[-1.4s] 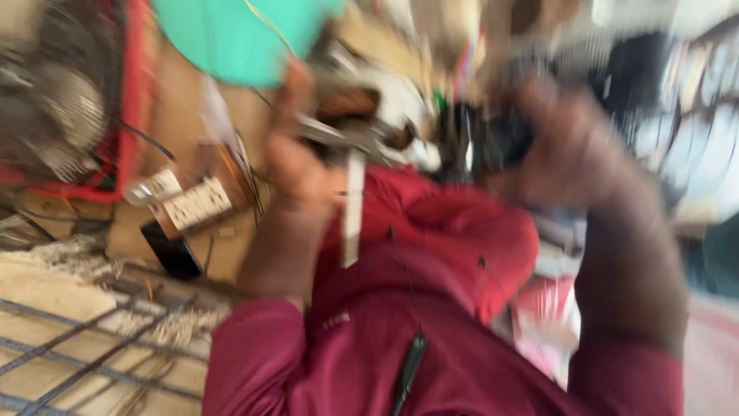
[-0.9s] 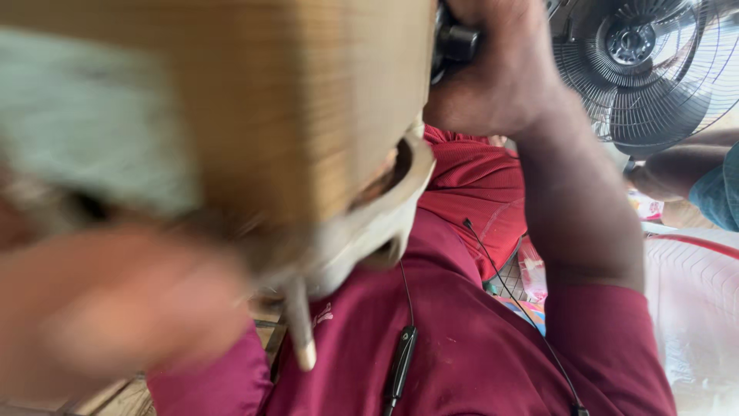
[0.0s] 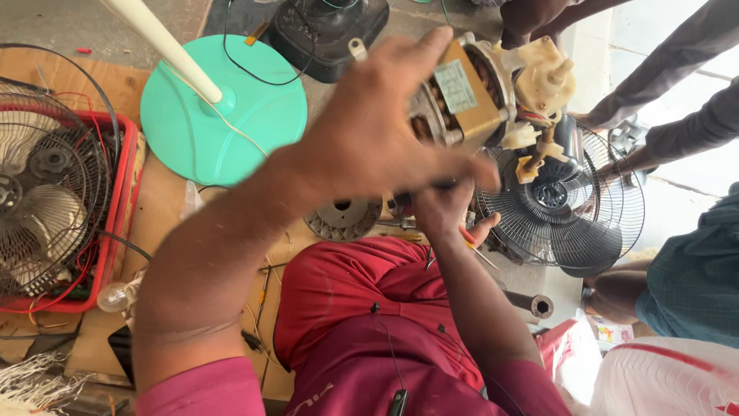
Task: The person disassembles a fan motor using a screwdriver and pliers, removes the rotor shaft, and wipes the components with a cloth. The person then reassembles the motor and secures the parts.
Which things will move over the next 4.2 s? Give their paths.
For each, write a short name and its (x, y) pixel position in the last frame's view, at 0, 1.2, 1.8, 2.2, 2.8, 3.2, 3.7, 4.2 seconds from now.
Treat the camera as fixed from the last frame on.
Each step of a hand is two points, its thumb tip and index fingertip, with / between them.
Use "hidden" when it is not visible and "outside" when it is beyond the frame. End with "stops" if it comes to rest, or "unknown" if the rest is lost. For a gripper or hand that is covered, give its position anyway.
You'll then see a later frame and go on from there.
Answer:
motor stator with copper windings and label: (464, 92) (562, 157) (557, 147) (534, 167) (583, 172) (666, 215) (564, 182) (491, 142)
rotor and shaft with metal end housing: (425, 118) (506, 158) (498, 146) (488, 171) (492, 166) (455, 123) (435, 158) (421, 198)
left hand: (474, 168)/(437, 29) (438, 168)/(440, 147) (435, 151)/(440, 121) (476, 223)/(504, 87) (473, 228)/(488, 87) (438, 192)/(432, 66) (427, 219)/(416, 111) (417, 260)/(397, 126)
right hand: (414, 174)/(435, 153) (544, 230)/(577, 115) (524, 213)/(549, 118) (513, 223)/(539, 111) (569, 246)/(607, 139) (610, 250)/(619, 193) (556, 212)/(548, 208) (465, 177)/(448, 182)

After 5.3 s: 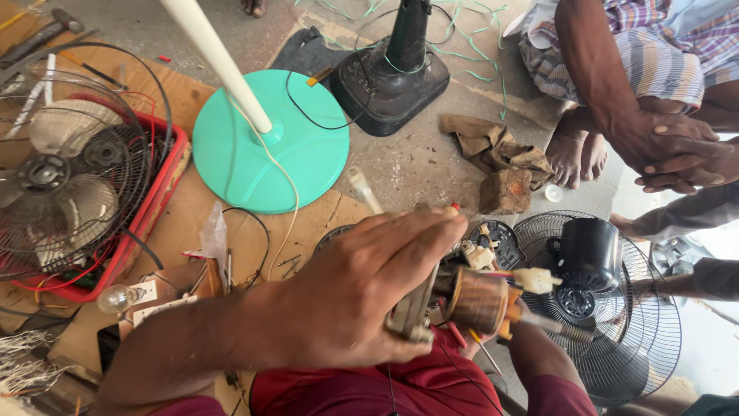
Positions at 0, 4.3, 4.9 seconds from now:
rotor and shaft with metal end housing: (456, 298) (502, 234) (499, 236)
left hand: (425, 350)/(455, 219) (585, 174)/(604, 138) (576, 167)/(541, 172)
right hand: (460, 257)/(453, 264) (555, 308)/(570, 303) (553, 310)/(568, 307)

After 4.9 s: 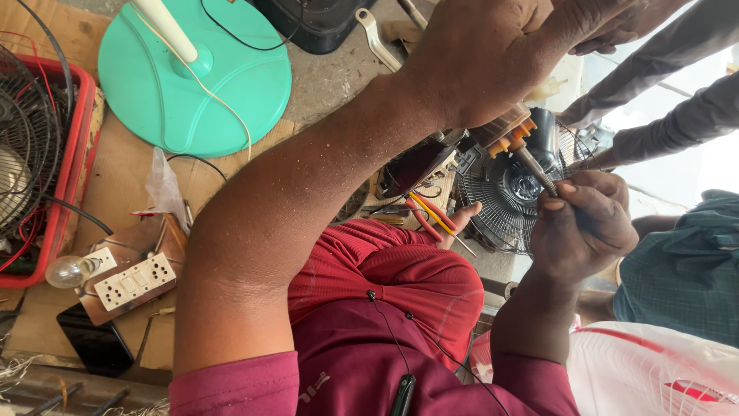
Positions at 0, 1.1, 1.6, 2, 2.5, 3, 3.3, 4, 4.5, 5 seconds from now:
rotor and shaft with metal end housing: (500, 127) (489, 132) (485, 122) (408, 156) (334, 189) (324, 186) (389, 145) (462, 101) (464, 103) (464, 108)
red-handled pliers: (427, 214) (427, 214) (427, 214) (427, 214) (438, 203) (440, 167) (463, 143) (715, 113) (717, 110) (576, 99)
left hand: (617, 8)/(546, 44) (609, 68)/(547, 49) (566, 177)/(519, 143) (492, 168)/(441, 131) (334, 208)/(304, 174) (263, 118)/(328, 163) (406, 210)/(372, 89) (440, 130)/(450, 60) (430, 131)/(449, 7) (429, 135)/(440, 0)
right hand: (551, 195)/(566, 189) (460, 272)/(456, 248) (581, 120)/(580, 117) unknown

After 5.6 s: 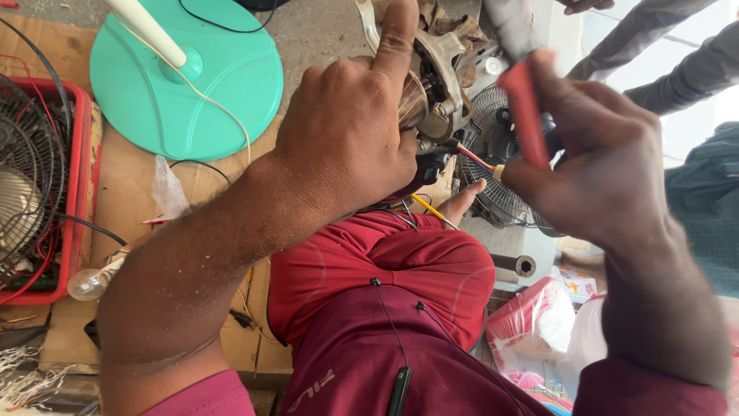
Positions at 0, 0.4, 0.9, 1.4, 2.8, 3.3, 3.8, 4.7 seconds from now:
rotor and shaft with metal end housing: (431, 90) (434, 93) (434, 89) (431, 77) (439, 83) (430, 80) (432, 94) (408, 98)
red-handled pliers: (520, 83) (504, 91) (513, 94) (646, 79) (536, 107) (571, 168) (550, 172) (668, 212)
left hand: (396, 125)/outside (395, 126)/outside (398, 125)/outside (392, 118)/outside (397, 123)/outside (402, 115)/outside (401, 126)/outside (390, 122)/(381, 87)
right hand: (515, 155)/(542, 43) (512, 161)/(522, 84) (509, 164)/(523, 63) (595, 150)/(598, 51) (535, 136)/(550, 79) (547, 220)/(521, 153) (549, 245)/(501, 151) (584, 263)/(582, 222)

